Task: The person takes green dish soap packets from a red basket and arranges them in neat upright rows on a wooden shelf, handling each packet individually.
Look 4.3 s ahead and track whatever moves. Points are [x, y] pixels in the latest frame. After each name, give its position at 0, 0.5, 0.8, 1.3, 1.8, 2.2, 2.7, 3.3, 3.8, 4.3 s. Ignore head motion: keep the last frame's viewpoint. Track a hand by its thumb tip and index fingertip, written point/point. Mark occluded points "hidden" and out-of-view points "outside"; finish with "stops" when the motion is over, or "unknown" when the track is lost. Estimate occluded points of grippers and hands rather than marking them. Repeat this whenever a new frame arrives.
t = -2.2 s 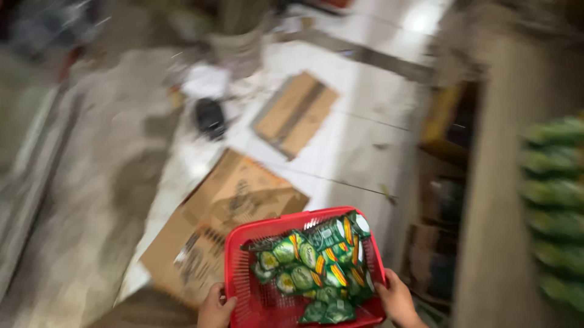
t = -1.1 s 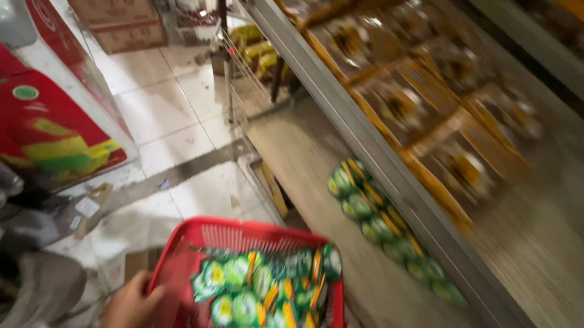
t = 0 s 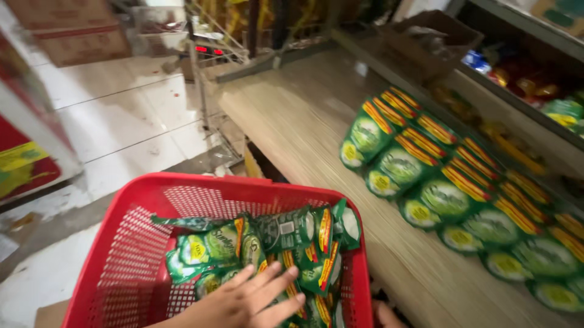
red plastic basket: [224, 264] [231, 285] outside [265, 306] outside outside outside [236, 266] [246, 283] [246, 283]
left hand: [270, 320]/[298, 297] outside outside outside [117, 307]/[138, 305] outside [29, 308]/[57, 286] [169, 229]/[174, 216] [220, 283]/[212, 235] outside
right hand: [358, 322]/[359, 288] outside/[375, 327] outside outside outside outside outside [316, 314]/[321, 299] [301, 326]/[329, 292] [264, 291]/[275, 270]

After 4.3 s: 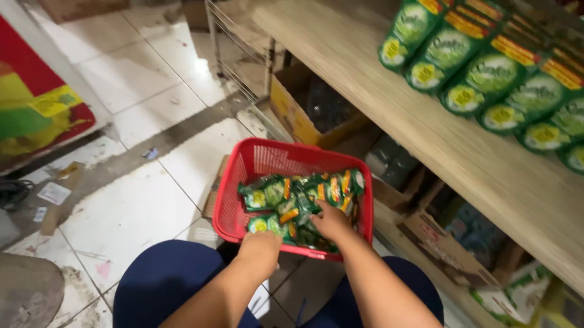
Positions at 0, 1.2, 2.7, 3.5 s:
green dish soap packet: hidden [313, 205] [489, 100] [480, 102]
left hand: [275, 267]/[274, 247] [314, 215]/[321, 207] [324, 252]/[326, 233] [304, 262]/[310, 248]
right hand: [309, 215]/[316, 197] [340, 230]/[342, 216] [480, 115]/[480, 119] [469, 132]/[488, 128]

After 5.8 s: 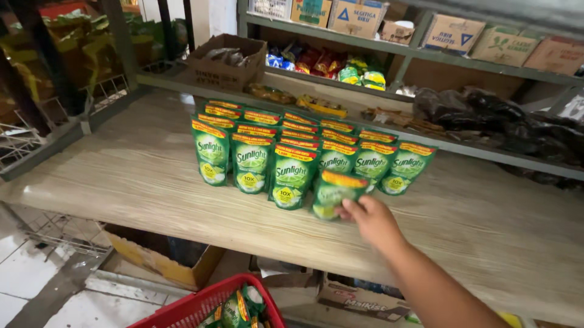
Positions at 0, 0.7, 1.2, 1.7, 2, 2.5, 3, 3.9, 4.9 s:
green dish soap packet: [336, 195] [329, 174] stops
green dish soap packet: hidden hidden hidden outside [370, 273] [401, 188] [403, 170] stops
right hand: [346, 203]/[341, 207] [327, 236]/[330, 222] outside [303, 324]/[300, 313] [367, 293]/[363, 284] [403, 197]/[398, 197] [406, 198]/[411, 191] [274, 316]/[273, 310] [367, 187]/[368, 193]

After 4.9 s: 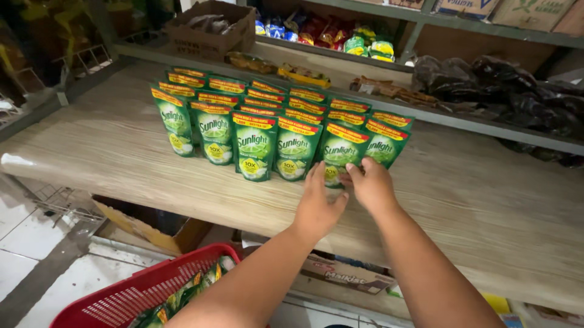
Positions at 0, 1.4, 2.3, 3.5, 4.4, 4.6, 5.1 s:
green dish soap packet: hidden hidden [382, 178] [383, 159] stops
green dish soap packet: hidden hidden hidden hidden [244, 190] [222, 155] [215, 141]
left hand: [345, 196]/[320, 161] [214, 327]/[217, 308] [360, 204]/[357, 184] [187, 301]/[182, 288] [246, 207]/[233, 186] [224, 182]/[201, 156] [223, 176]/[190, 144]
right hand: [349, 165]/[351, 171] [250, 315]/[235, 309] [396, 190]/[395, 195] [233, 280]/[236, 280] [269, 197]/[269, 193] [244, 162]/[247, 165] [244, 165]/[255, 144]

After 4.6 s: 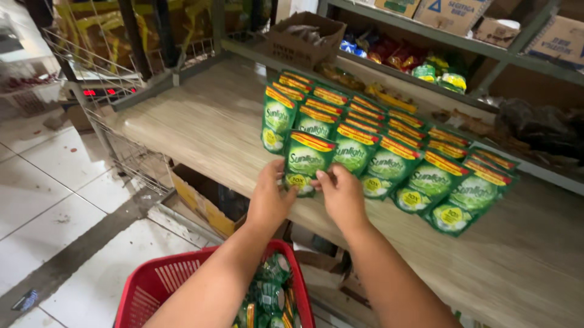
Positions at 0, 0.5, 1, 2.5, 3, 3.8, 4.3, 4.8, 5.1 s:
green dish soap packet: [306, 163] [309, 149] stops
green dish soap packet: hidden hidden hidden hidden hidden [246, 285] [347, 267] [433, 204] [435, 192]
left hand: [297, 188]/[282, 159] [298, 182]/[278, 146] [214, 287]/[189, 258] [361, 238]/[364, 200] [344, 244]/[343, 203] [263, 300]/[258, 292] [322, 282]/[327, 264] [404, 252]/[392, 202] [405, 258]/[393, 208]
right hand: [319, 173]/[320, 177] [325, 177]/[337, 159] [242, 297]/[241, 285] [398, 196]/[396, 203] [401, 205]/[413, 197] [273, 309]/[273, 300] [358, 284]/[358, 269] [423, 215]/[418, 215] [422, 211]/[419, 211]

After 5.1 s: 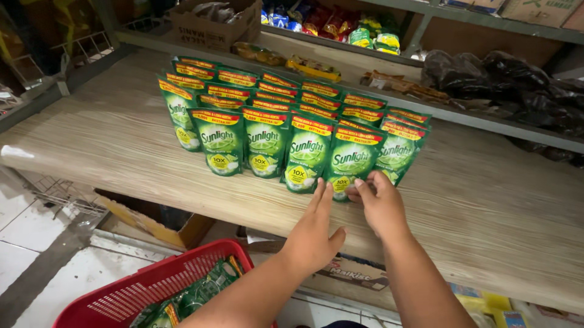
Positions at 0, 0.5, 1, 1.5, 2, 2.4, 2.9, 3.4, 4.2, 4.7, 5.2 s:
green dish soap packet: [405, 124] [405, 124] [405, 124] [405, 124] [405, 124] [405, 124] [426, 150] [250, 181] [234, 149] stops
green dish soap packet: [395, 153] [395, 153] [395, 172] [395, 185] [373, 217] [342, 219] [191, 206] [162, 135] [170, 125] stops
green dish soap packet: [408, 116] [408, 116] [408, 116] [408, 116] [408, 116] [408, 116] [408, 116] [408, 116] [408, 116] [408, 116] [414, 191]
left hand: [343, 232]/[326, 184] [339, 236]/[324, 188] [330, 243]/[316, 194] [336, 247]/[324, 198] [367, 239]/[353, 193] [349, 231]/[342, 216] [213, 224]/[197, 202] [169, 130]/[159, 121] [189, 131]/[143, 115] [322, 254]/[328, 236] [361, 278]/[368, 259]
right hand: [358, 180]/[356, 180] [358, 183]/[357, 180] [403, 171]/[423, 162] [390, 181]/[408, 161] [385, 206]/[388, 192] [428, 153]/[438, 141] [451, 150]/[454, 142] [296, 156]/[295, 148] [262, 183]/[257, 148] [394, 163]/[405, 140] [409, 228]/[406, 220]

